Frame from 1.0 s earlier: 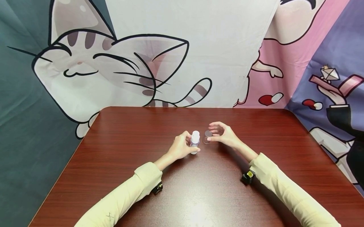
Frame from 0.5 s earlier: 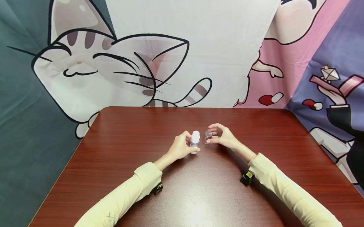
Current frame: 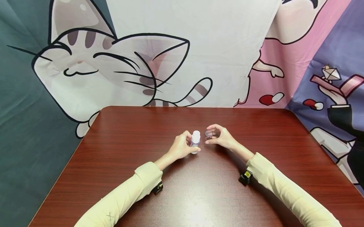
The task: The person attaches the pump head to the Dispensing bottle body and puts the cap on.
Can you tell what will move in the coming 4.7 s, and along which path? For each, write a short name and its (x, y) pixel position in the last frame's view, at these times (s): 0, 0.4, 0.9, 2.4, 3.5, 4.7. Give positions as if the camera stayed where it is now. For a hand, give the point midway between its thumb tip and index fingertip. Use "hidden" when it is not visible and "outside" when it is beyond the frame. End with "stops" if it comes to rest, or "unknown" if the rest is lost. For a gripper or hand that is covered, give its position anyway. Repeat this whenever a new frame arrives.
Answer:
clear plastic bottle cap: (208, 137) (208, 137) (208, 137) (208, 134) (206, 126) (200, 126)
right hand: (207, 136) (206, 136) (206, 136) (204, 132) (203, 123) (197, 125)

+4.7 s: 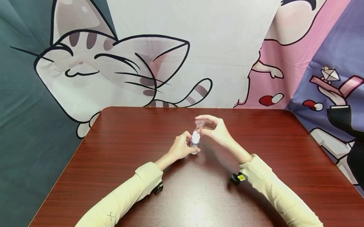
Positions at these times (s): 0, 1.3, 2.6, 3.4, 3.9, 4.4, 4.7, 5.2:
clear plastic bottle cap: (200, 127) (197, 133) (196, 136) stops
right hand: (197, 125) (195, 130) (194, 135) stops

